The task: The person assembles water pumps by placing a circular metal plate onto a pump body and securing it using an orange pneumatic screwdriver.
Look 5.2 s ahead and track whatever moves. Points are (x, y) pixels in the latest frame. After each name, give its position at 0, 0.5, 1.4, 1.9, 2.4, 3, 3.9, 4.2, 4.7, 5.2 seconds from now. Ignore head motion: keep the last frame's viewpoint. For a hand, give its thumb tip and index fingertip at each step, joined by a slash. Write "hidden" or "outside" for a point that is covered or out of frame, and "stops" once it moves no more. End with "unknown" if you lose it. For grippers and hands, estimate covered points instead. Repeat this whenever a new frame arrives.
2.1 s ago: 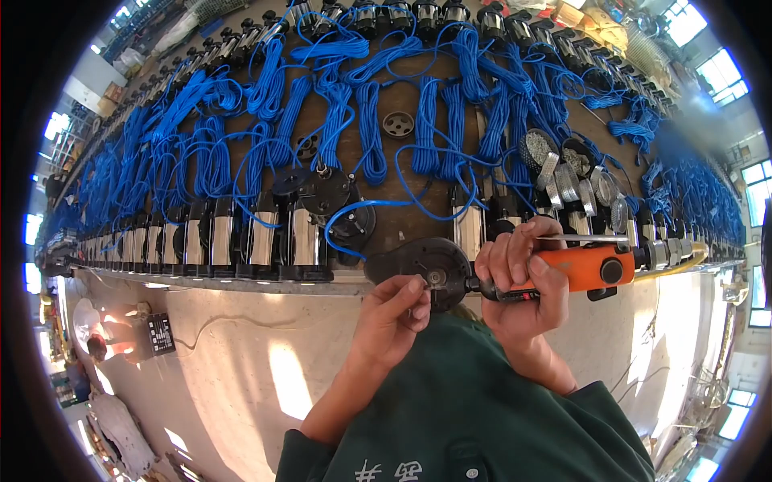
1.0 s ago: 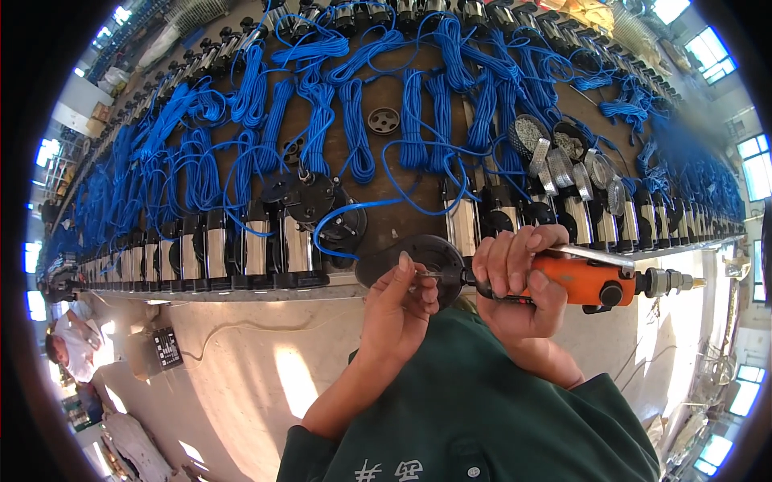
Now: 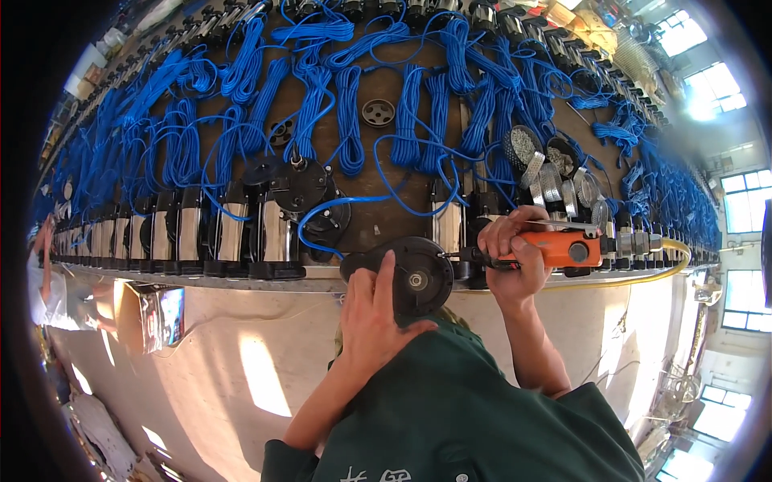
orange pneumatic screwdriver: (552, 249) (519, 224) (506, 242) (518, 237) (514, 243) (514, 290) (504, 301) (513, 317) (502, 346) (478, 368)
left hand: (433, 322)/(391, 257) (424, 314)/(397, 254) (430, 316)/(383, 268) (433, 317)/(390, 268) (432, 316)/(389, 266) (355, 311)/(364, 302) (367, 307)/(376, 307) (371, 310)/(376, 307) (370, 305)/(387, 297) (394, 311)/(406, 315)
right hand: (520, 240)/(515, 216) (465, 232)/(460, 207) (447, 244)/(453, 224) (465, 239)/(469, 219) (464, 242)/(466, 236) (456, 291)/(464, 265) (463, 306)/(453, 277) (471, 323)/(464, 294) (462, 343)/(467, 312) (429, 351)/(438, 335)

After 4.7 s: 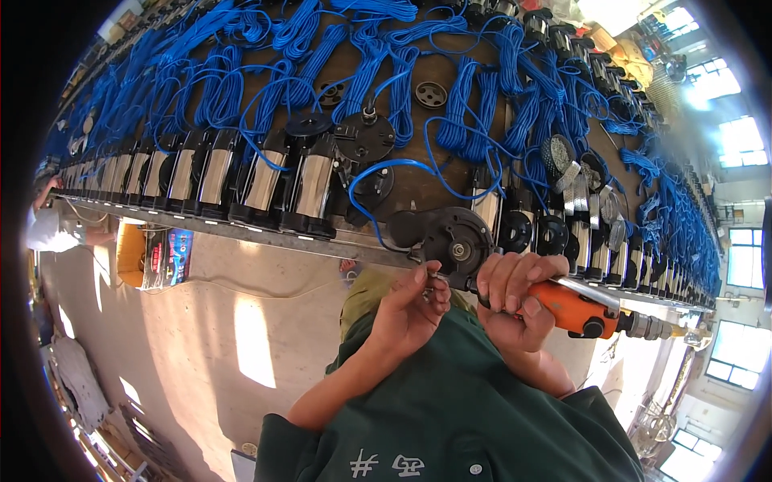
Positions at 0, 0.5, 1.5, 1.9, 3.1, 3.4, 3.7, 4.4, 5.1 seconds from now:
orange pneumatic screwdriver: (567, 310) (531, 336) (520, 300) (517, 298) (614, 285) (604, 239) (551, 202) (562, 218) (597, 274)
steel and black water pump: (449, 243) (449, 243) (445, 241) (447, 242) (477, 241) (477, 241) (468, 244) (457, 238) (457, 238)
left hand: (416, 270)/(433, 265) (433, 283)/(444, 289) (455, 287)/(442, 288) (457, 285)/(443, 289) (456, 268)/(460, 272) (465, 228)/(471, 217) (456, 244)/(453, 215) (398, 233)/(404, 220) (435, 237)/(456, 243)
right hand: (533, 303)/(537, 276) (481, 318)/(497, 300) (467, 289)/(474, 270) (468, 289)/(470, 268) (586, 282)/(582, 257) (570, 225)/(563, 198) (495, 195)/(501, 177) (510, 206)/(513, 178) (559, 269)/(555, 234)

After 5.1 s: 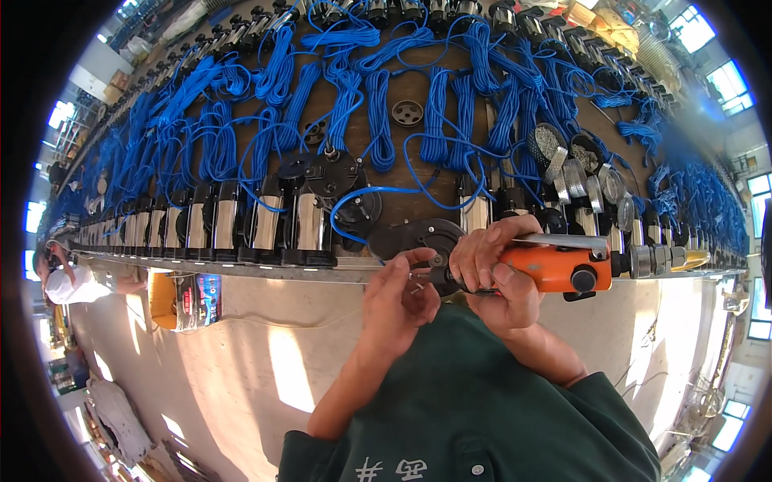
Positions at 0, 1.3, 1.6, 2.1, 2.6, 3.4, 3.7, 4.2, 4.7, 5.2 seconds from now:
orange pneumatic screwdriver: (551, 268) (509, 304) (515, 293) (518, 267) (517, 257) (459, 228) (516, 231) (569, 250) (600, 282) (562, 270)
left hand: (402, 254)/(428, 256) (445, 297)/(425, 275) (422, 293)/(411, 278) (385, 281)/(397, 280) (401, 270)/(413, 270) (393, 262)/(387, 252) (382, 257)/(388, 255) (425, 257)/(430, 254) (466, 285)/(468, 289) (460, 298)/(448, 271)
right hand: (503, 270)/(494, 234) (462, 301)/(459, 288) (464, 294)/(462, 276) (465, 276)/(463, 244) (463, 262)/(460, 232) (408, 241)/(403, 225) (454, 239)/(457, 208) (518, 249)/(520, 218) (569, 283)/(565, 259) (512, 268)/(520, 245)

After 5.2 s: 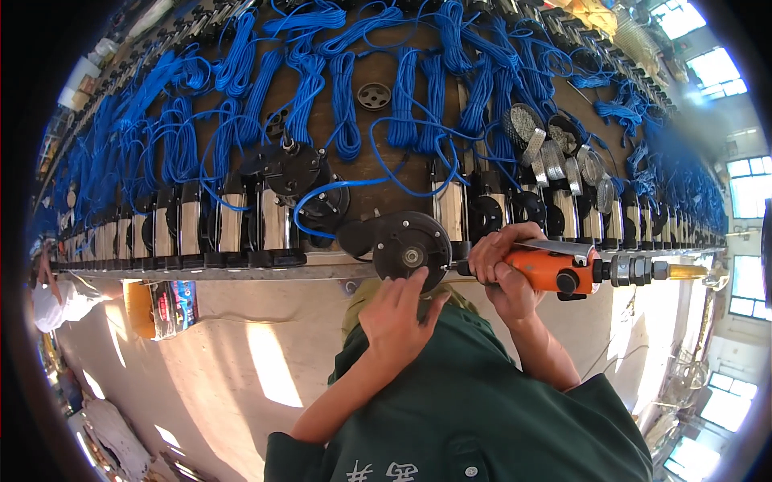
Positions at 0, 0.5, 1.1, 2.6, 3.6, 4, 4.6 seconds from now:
orange pneumatic screwdriver: (549, 268) (515, 276) (585, 313) (557, 267) (563, 305) (582, 327) (584, 310)
left hand: (438, 294)/(423, 267) (436, 282)/(403, 232) (460, 273)/(437, 220) (424, 295)/(418, 232) (538, 128)/(539, 124) (542, 139)/(546, 137) (549, 122)/(548, 123)
right hand: (494, 265)/(502, 241) (459, 268)/(461, 255) (545, 293)/(556, 276) (526, 268)/(523, 251) (544, 296)/(545, 286) (569, 316)/(570, 310) (575, 301)/(574, 294)

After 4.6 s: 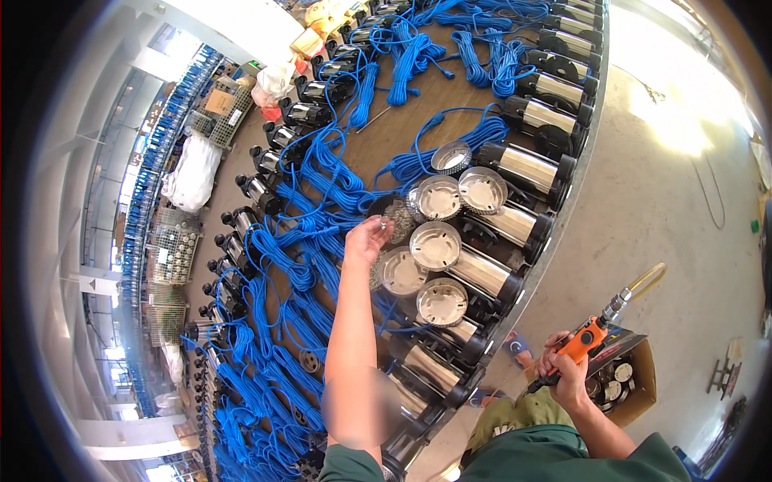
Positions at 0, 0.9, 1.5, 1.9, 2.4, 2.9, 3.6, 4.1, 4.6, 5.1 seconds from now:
orange pneumatic screwdriver: (580, 343) (577, 355) outside outside outside outside outside outside outside outside
steel and black water pump: (379, 466) (379, 466) (379, 466) (379, 466) (370, 474) (372, 473) outside outside outside (372, 476)
left hand: (377, 220)/(380, 216) (366, 236)/(374, 236) (353, 478)/(365, 475) outside outside/(347, 480) outside/(351, 477) outside/(359, 480) outside outside (367, 478)/(354, 467)
right hand: (556, 357)/(552, 343) (550, 369)/(548, 355) outside outside outside outside outside outside outside outside

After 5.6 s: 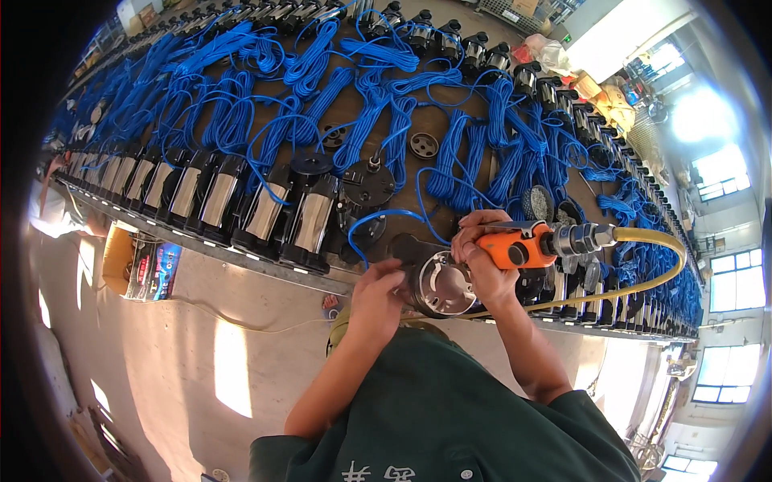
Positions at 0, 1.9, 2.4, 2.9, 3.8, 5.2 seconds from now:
orange pneumatic screwdriver: (514, 248) (530, 304) (532, 320) (586, 300) (580, 290) (580, 290)
steel and black water pump: (432, 276) (436, 274) (436, 274) (404, 277) (490, 308) (420, 266)
round metal strainer plate: (448, 284) (448, 284) (448, 284) (448, 284) (454, 395) hidden
blue pump power cable: (417, 217) (417, 217) (417, 217) (417, 217) (417, 217) (447, 185)
left hand: (401, 277)/(401, 261) (435, 320)/(442, 292) (422, 307)/(421, 285) (403, 250)/(390, 244) (506, 380)/(495, 365) (415, 305)/(393, 287)
right hand: (464, 246)/(470, 227) (481, 304)/(489, 286) (480, 313)/(485, 290) (583, 285)/(578, 287) (501, 292)/(473, 302) (455, 152)/(455, 159)

